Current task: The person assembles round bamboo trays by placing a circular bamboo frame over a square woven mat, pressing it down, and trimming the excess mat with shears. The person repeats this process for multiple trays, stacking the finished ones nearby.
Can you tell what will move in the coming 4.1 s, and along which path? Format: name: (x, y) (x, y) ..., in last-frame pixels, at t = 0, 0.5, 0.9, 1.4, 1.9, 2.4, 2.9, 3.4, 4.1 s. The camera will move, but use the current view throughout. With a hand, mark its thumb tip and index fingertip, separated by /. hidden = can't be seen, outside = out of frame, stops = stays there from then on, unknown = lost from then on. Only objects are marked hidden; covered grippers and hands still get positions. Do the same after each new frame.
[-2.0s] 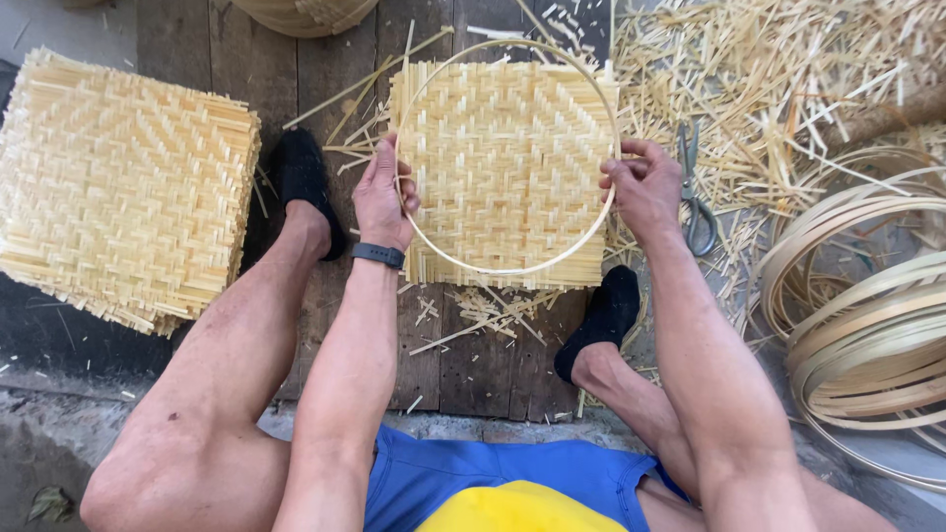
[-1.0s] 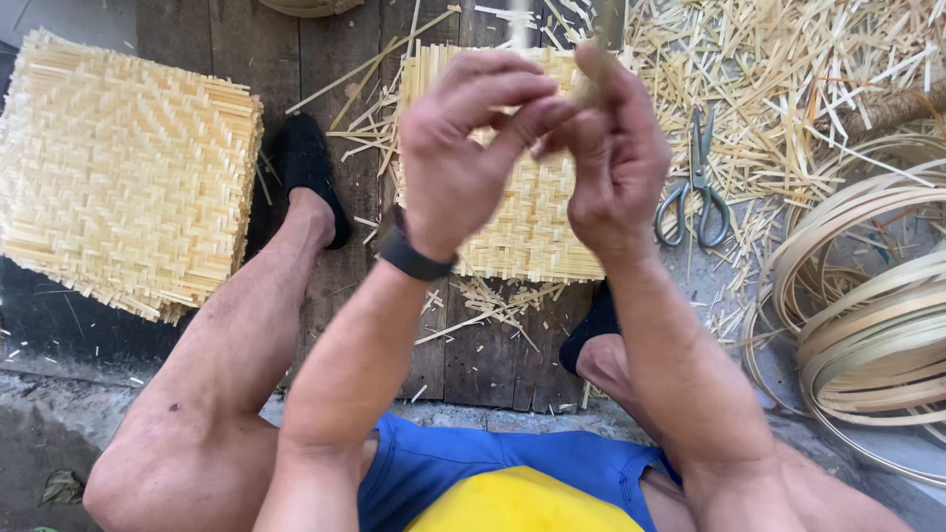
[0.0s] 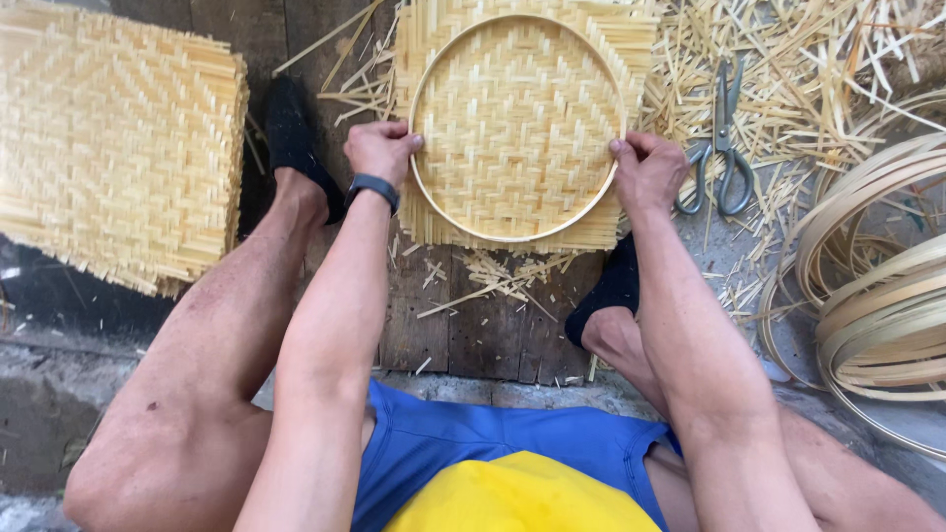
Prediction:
round bamboo hoop: (516, 129) (528, 129) (522, 142) (534, 128) (527, 139) (525, 151) (520, 156) (512, 158) (507, 168)
woven bamboo mat: (519, 126) (519, 126) (519, 126) (534, 122) (527, 139) (525, 151) (520, 156) (509, 157) (507, 166)
left hand: (415, 140)/(401, 126) (418, 142)/(405, 132) (411, 151)/(396, 142) (527, 23)/(525, 8) (526, 23)/(520, 37) (527, 35)/(513, 57) (524, 42)/(509, 62) (454, 14)/outside (404, 84)/(409, 119)
right hand: (616, 144)/(626, 133) (622, 152)/(635, 146) (615, 158)/(624, 152) (470, 239)/(474, 178) (555, 30)/(554, 24) (599, 68)/(592, 110) (596, 71)/(591, 122) (467, 19)/(473, 28) (554, 22)/(561, 19)

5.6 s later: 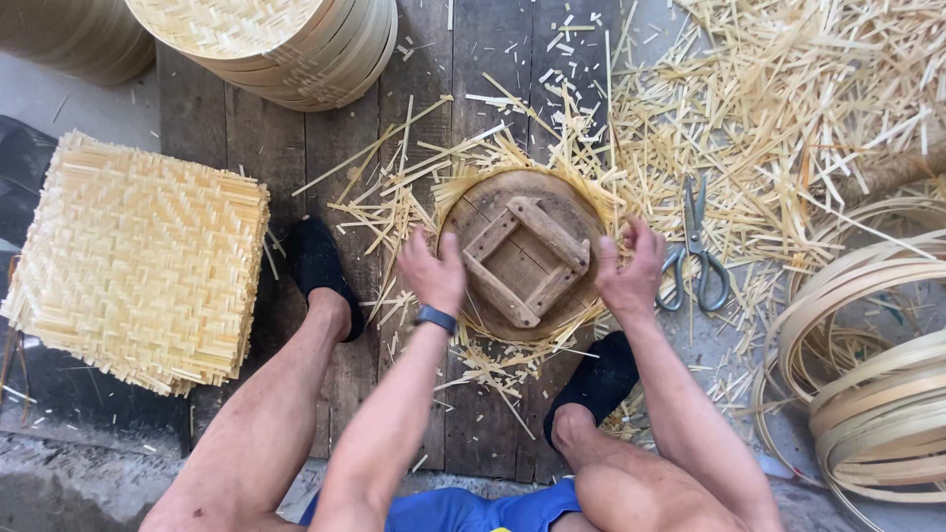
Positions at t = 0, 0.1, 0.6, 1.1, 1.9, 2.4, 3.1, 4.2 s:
metal shears: (693, 248) (693, 248) (693, 248) (706, 267) (640, 245) (626, 231) (634, 241) (608, 230)
left hand: (450, 234)/(416, 225) (498, 261)/(450, 236) (502, 287)/(481, 243) (593, 276)/(561, 217) (574, 296)/(584, 241) (543, 309)/(582, 264) (573, 291)/(532, 234) (518, 330)/(544, 269)
right hand: (605, 240)/(627, 219) (558, 248)/(573, 203) (550, 264)/(564, 225) (686, 308)/(699, 300) (635, 260)/(669, 252) (635, 249)/(663, 241) (640, 265)/(666, 249) (625, 248)/(639, 246)

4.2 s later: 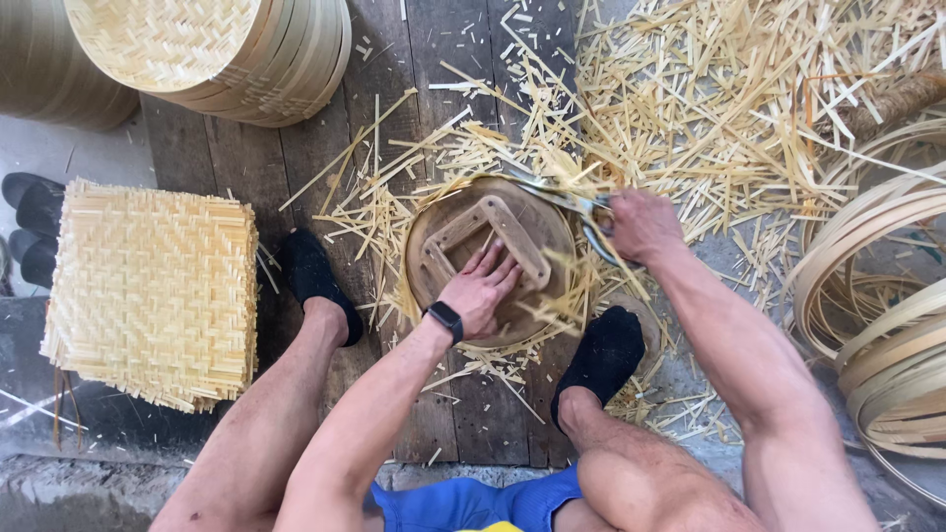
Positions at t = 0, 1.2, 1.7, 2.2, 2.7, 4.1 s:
left hand: (498, 323)/(516, 258) (532, 313)/(527, 237) (509, 322)/(530, 253) (555, 270)/(491, 230) (543, 301)/(502, 239) (538, 283)/(489, 227)
right hand: (604, 224)/(621, 219) (594, 228)/(620, 206) (597, 215)/(616, 203) (601, 217)/(604, 193) (598, 226)/(615, 212) (603, 222)/(619, 225)

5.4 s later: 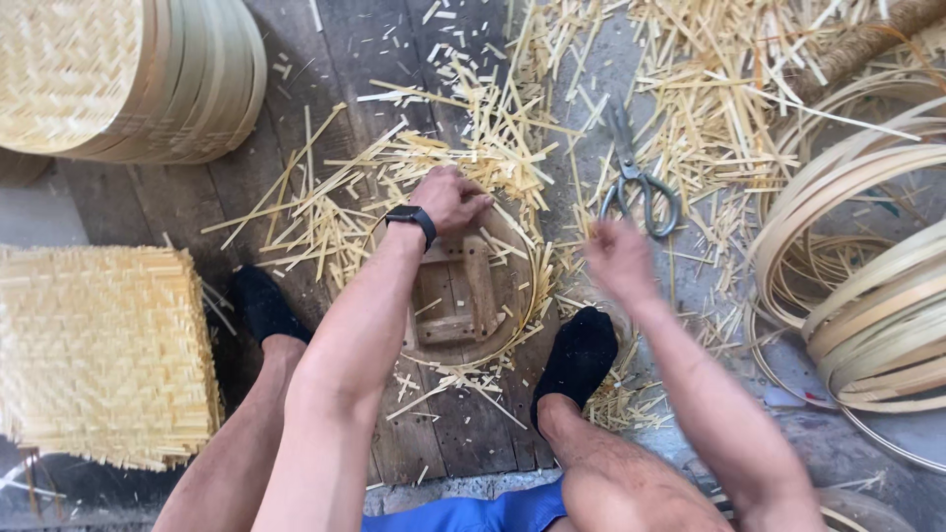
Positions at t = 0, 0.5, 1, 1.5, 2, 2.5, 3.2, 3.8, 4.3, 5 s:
round bamboo hoop: (455, 281) (451, 277) (446, 284) (459, 270) (467, 271) (338, 361) (308, 301) (407, 255) (257, 145) outside
woven bamboo mat: hidden hidden hidden hidden hidden (337, 338) (319, 287) (409, 253) (272, 137) outside
round wooden mold: (455, 284) (452, 279) (452, 280) (471, 258) (477, 261) (458, 233) (502, 258) (474, 246) (450, 236) (450, 236)
left hand: (486, 200)/(479, 190) (504, 201)/(488, 191) (387, 238)/(380, 238) (404, 300)/(389, 309) (448, 331)/(445, 329) (406, 305)/(380, 287) (235, 220)/(281, 251) (520, 270)/(496, 249) (344, 223)/(361, 201) (111, 105)/(120, 68)
right hand: (586, 243)/(594, 228) (526, 268)/(534, 271) (523, 305)/(537, 301) (550, 280)/(557, 270) (553, 280)/(561, 281) (474, 237)/(439, 214) (575, 271)/(543, 257) (550, 296)/(555, 305) (552, 296)/(552, 302) (543, 296)/(544, 300)

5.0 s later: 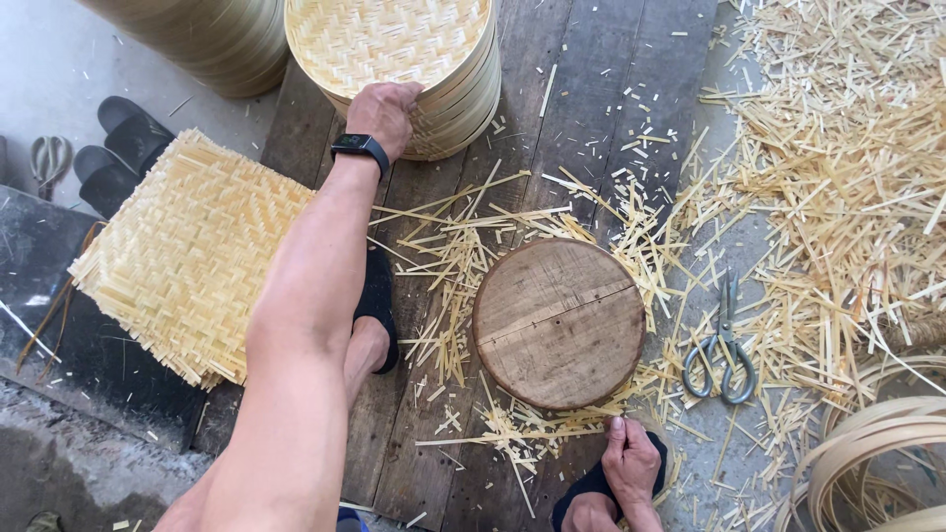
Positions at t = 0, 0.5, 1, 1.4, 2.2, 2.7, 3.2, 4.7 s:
round bamboo hoop: (389, 22) (419, 67) stops
woven bamboo mat: (389, 22) (418, 67) stops
woven bamboo mat: (200, 254) (207, 251) (197, 255) (196, 266) (586, 340) (586, 331) (599, 324) (611, 361)
left hand: (399, 106)/(423, 89) (313, 299)/(265, 265) (254, 260)/(252, 263) (259, 278)/(269, 271) (495, 322)/(469, 297) (488, 312)/(474, 305) (517, 329)/(504, 337) (502, 312)/(462, 277)
right hand: (617, 418)/(612, 422) (618, 422)/(612, 424) (622, 424)/(615, 427) (618, 421)/(613, 426) (639, 382)/(642, 377) (556, 381)/(578, 340) (556, 380)/(576, 335) outside

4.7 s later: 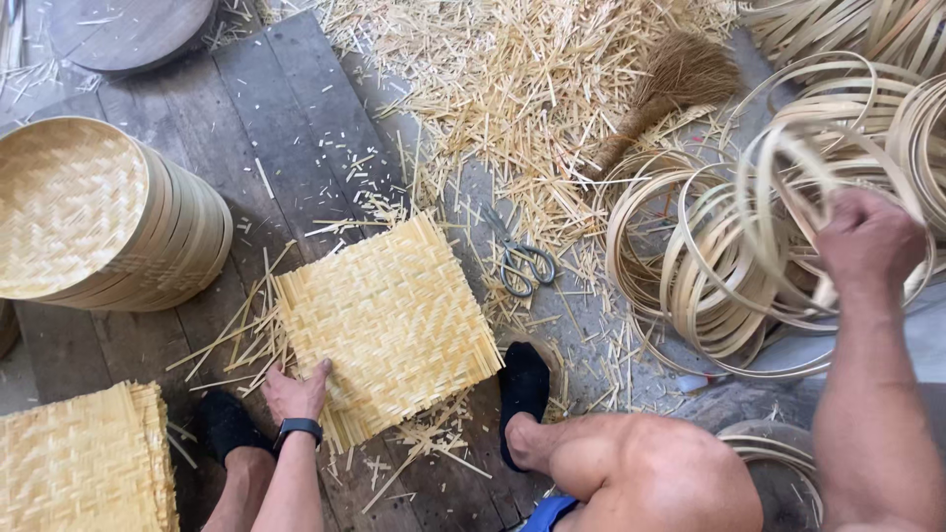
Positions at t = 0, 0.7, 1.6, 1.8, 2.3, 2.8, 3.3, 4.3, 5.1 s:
round bamboo hoop: (820, 214) (770, 242) (860, 219) (740, 156) (395, 239) (390, 242) (409, 284) (391, 297) (386, 294)
left hand: (326, 363)/(275, 362) (308, 365)/(258, 372) (290, 361)/(243, 367) (319, 312)/(288, 300) (268, 273)/(295, 293) (274, 290)/(297, 313) (289, 300)/(306, 326) (259, 303)/(295, 302) (310, 318)/(299, 307)
right hand: (845, 207)/(833, 205) (712, 295)/(739, 278) (815, 235)/(827, 233) (850, 157)/(804, 207) (491, 164)/(474, 205) (508, 196)/(488, 231) (486, 198)/(477, 230) (473, 220)/(463, 249) (460, 271)/(465, 266)

